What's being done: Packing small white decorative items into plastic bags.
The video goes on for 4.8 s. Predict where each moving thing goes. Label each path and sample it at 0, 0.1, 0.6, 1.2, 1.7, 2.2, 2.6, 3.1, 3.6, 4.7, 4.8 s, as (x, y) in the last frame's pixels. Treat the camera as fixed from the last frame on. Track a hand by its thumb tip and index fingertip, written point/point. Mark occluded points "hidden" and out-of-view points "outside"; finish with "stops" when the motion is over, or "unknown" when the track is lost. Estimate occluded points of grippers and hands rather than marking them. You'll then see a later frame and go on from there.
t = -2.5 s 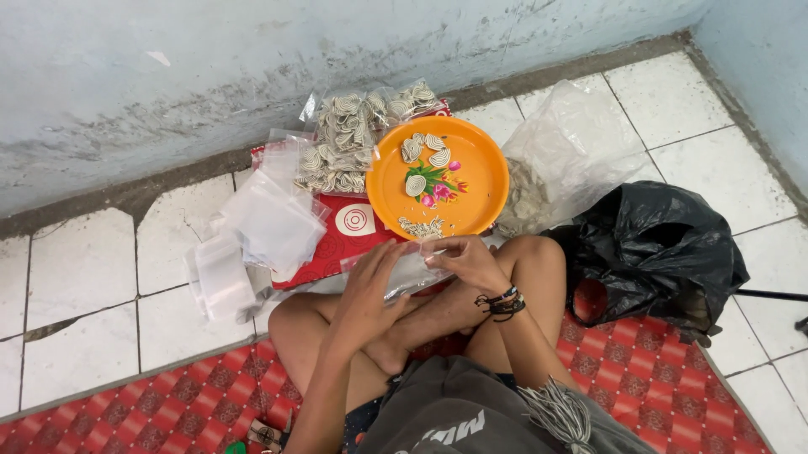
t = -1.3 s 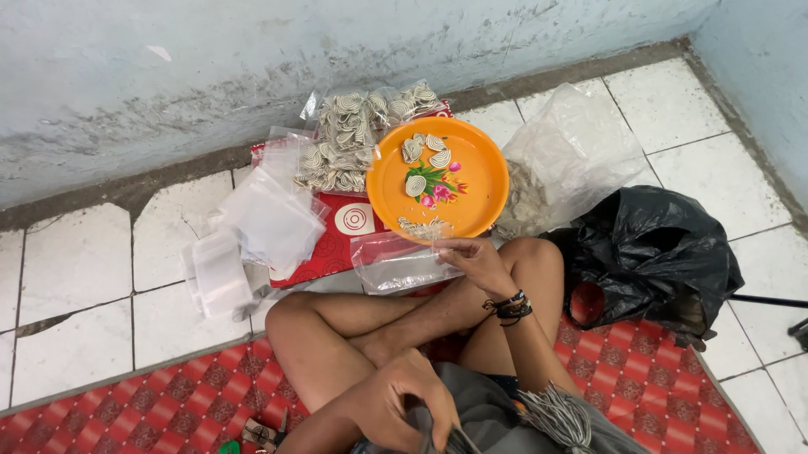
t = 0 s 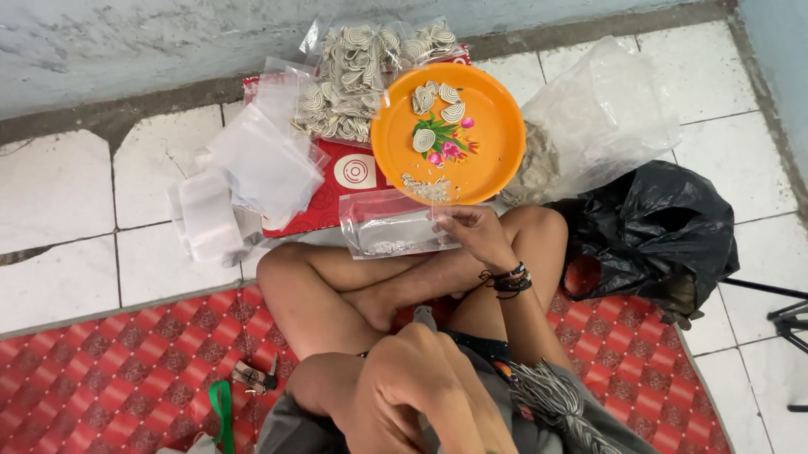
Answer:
small clear zip bag: (396, 224) (395, 233) (400, 225) (417, 208) (414, 204) (410, 198) (407, 198) (393, 190) (363, 202) (324, 167) (323, 173)
round white spiral chip: (423, 140) (423, 140) (423, 140) (423, 140) (423, 140) (423, 140) (423, 140) (423, 140) (423, 140) (375, 139) (372, 144)
left hand: outside/(464, 448) outside/(457, 446) outside/(471, 434) (380, 207)/(361, 183) (367, 205)/(342, 181) (358, 192)/(341, 177) (355, 187)/(339, 176) (375, 206)/(349, 170) (395, 221)/(372, 165) (382, 171)/(345, 134) (381, 171)/(344, 135)
right hand: (437, 223)/(434, 213) (435, 226)/(432, 216) (438, 229)/(436, 210) (457, 222)/(456, 198) (452, 230)/(455, 199) (447, 236)/(454, 197) (436, 243)/(449, 206) (428, 227)/(432, 200) (414, 185)/(410, 174) (377, 144)/(379, 125) (375, 149)/(376, 130)

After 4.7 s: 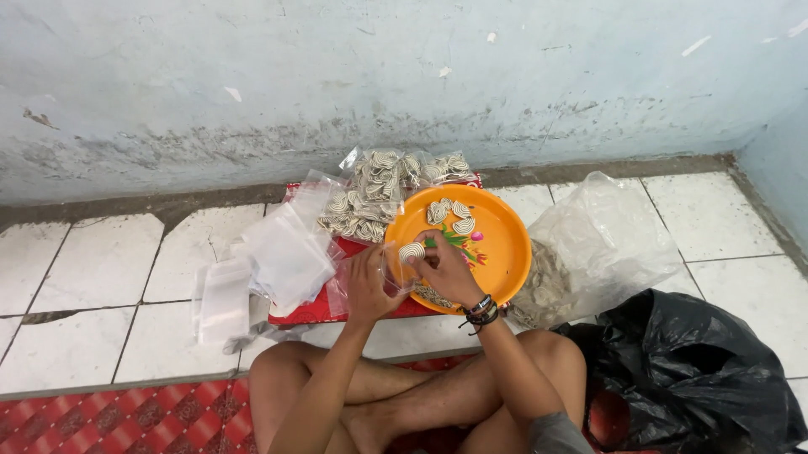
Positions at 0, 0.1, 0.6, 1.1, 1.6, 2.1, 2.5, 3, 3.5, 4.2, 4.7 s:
small clear zip bag: (364, 274) (362, 279) (366, 276) (367, 280) (365, 282) (362, 287) (363, 286) (363, 286) (362, 288) stops
white spiral chip: (463, 226) (463, 226) (463, 226) (453, 237) (444, 247) (398, 261) hidden hidden hidden hidden hidden
right hand: (413, 258)/(416, 242) (410, 262)/(413, 246) (427, 254)/(428, 241) (456, 246)/(453, 225) (454, 258)/(451, 246) (423, 267)/(425, 260) (430, 263)/(427, 252) (434, 244)/(440, 216) (436, 243)/(424, 219) (434, 245)/(431, 216) (434, 247)/(433, 216)

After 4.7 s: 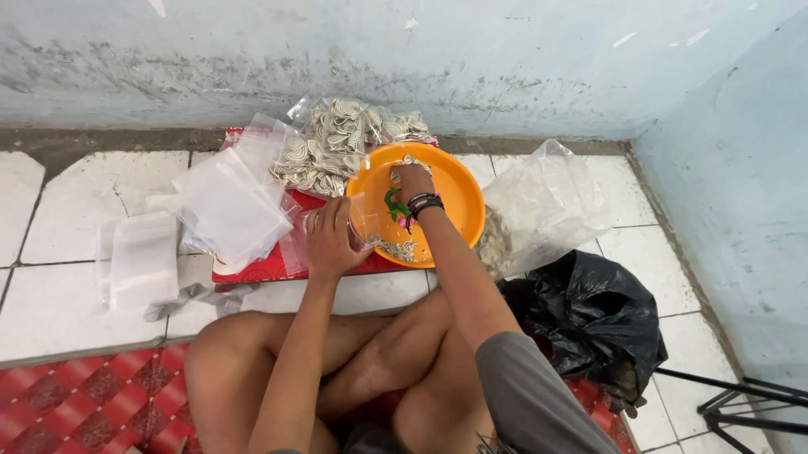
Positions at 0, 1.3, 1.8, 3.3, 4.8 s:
small clear zip bag: (327, 232) (328, 234) (329, 233) (378, 211) (382, 198)
right hand: (392, 200)/(392, 171) (405, 167)/(406, 169) (400, 181)/(404, 183) (413, 218)/(409, 216) (392, 196)/(397, 190)

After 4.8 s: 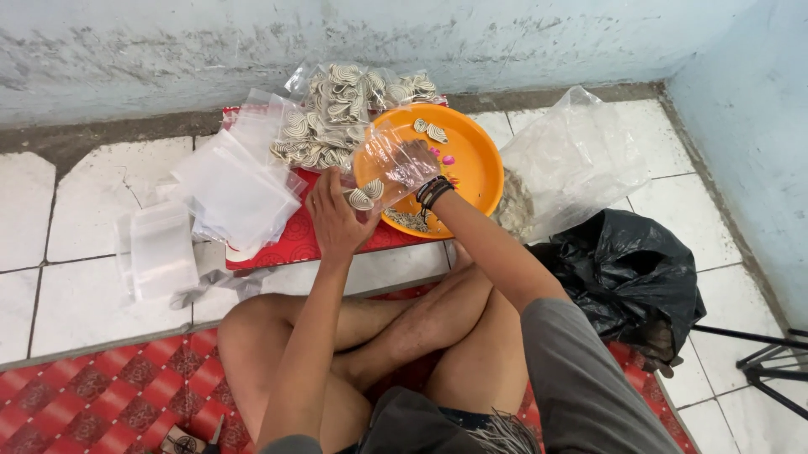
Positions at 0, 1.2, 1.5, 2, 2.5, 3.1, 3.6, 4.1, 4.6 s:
small clear zip bag: (385, 170) (391, 168) (390, 167) (388, 168) (383, 176) (379, 179) (386, 190) (389, 178) (385, 175)
white spiral chip: hidden hidden (447, 126) (419, 142) (378, 178) (382, 187) (372, 205) (365, 196) (363, 195)
left hand: (381, 203)/(338, 167) (379, 204)/(345, 162) (377, 206)/(351, 163) (389, 211)/(354, 164) (389, 212)/(352, 165) (388, 216)/(354, 170) (389, 223)/(358, 173) (391, 218)/(350, 169) (385, 212)/(348, 170)
right hand: (396, 166)/(402, 159) (433, 165)/(434, 154) (456, 135)/(453, 116) (431, 148)/(428, 129) (423, 151)/(406, 161) (397, 152)/(422, 188) (399, 175)/(403, 207) (448, 163)/(440, 153) (435, 192)/(433, 180)

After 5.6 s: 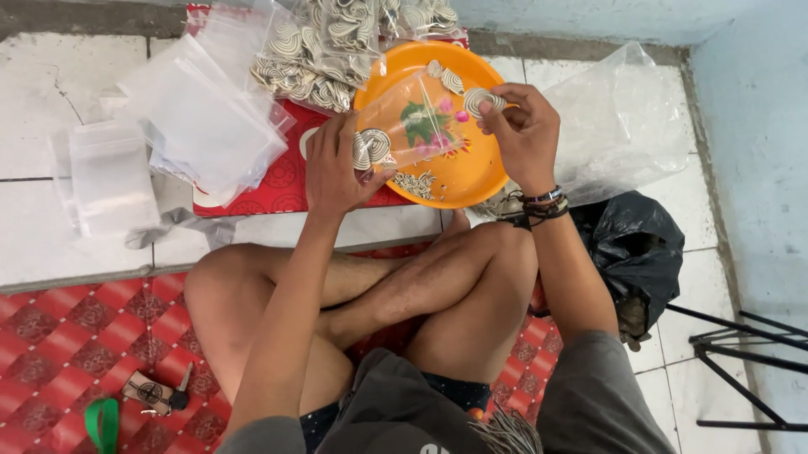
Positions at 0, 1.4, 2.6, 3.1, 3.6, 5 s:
small clear zip bag: (401, 129) (393, 112) stops
white spiral chip: (481, 103) (383, 124) stops
white striped oval chip: (452, 82) (452, 82) (452, 82) (444, 127) (456, 96) (406, 111)
small white striped chip: (434, 69) hidden (429, 83) (397, 115) (398, 116) hidden
right hand: (481, 106)/(492, 95) (433, 74)/(430, 66) (439, 84)/(437, 73) (452, 132)/(453, 113) (455, 108)/(460, 73) (422, 129)/(423, 121)

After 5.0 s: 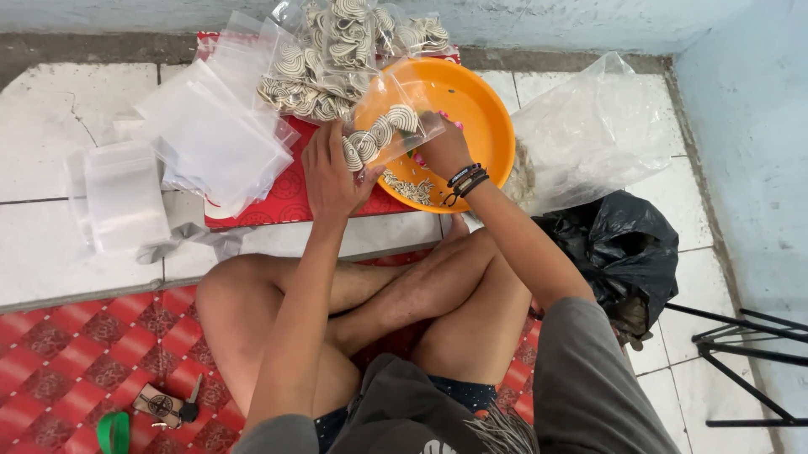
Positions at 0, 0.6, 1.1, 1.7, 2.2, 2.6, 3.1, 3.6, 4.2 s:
small clear zip bag: (388, 121) (388, 119) (385, 122) (380, 121) (379, 122) (387, 126) (393, 125) (376, 136) (376, 136)
large translucent plastic supply bag: (587, 134) (587, 134) (587, 134) (587, 134) (587, 134) (587, 134) (584, 149) (600, 162) (565, 184)
left hand: (388, 163)/(344, 120) (387, 163)/(344, 120) (387, 164)/(341, 121) (386, 162)/(342, 120) (390, 165)/(348, 120) (396, 158)/(359, 114) (435, 151)/(420, 106) (555, 132)/(553, 124) (537, 129)/(545, 133)
right hand: (419, 136)/(420, 128) (420, 141)/(428, 136) (431, 102)/(424, 99) (425, 101)/(421, 105) (433, 95)/(428, 99) (583, 89)/(617, 50) (586, 129)/(590, 106) (568, 169)/(570, 159) (605, 174)/(600, 165)

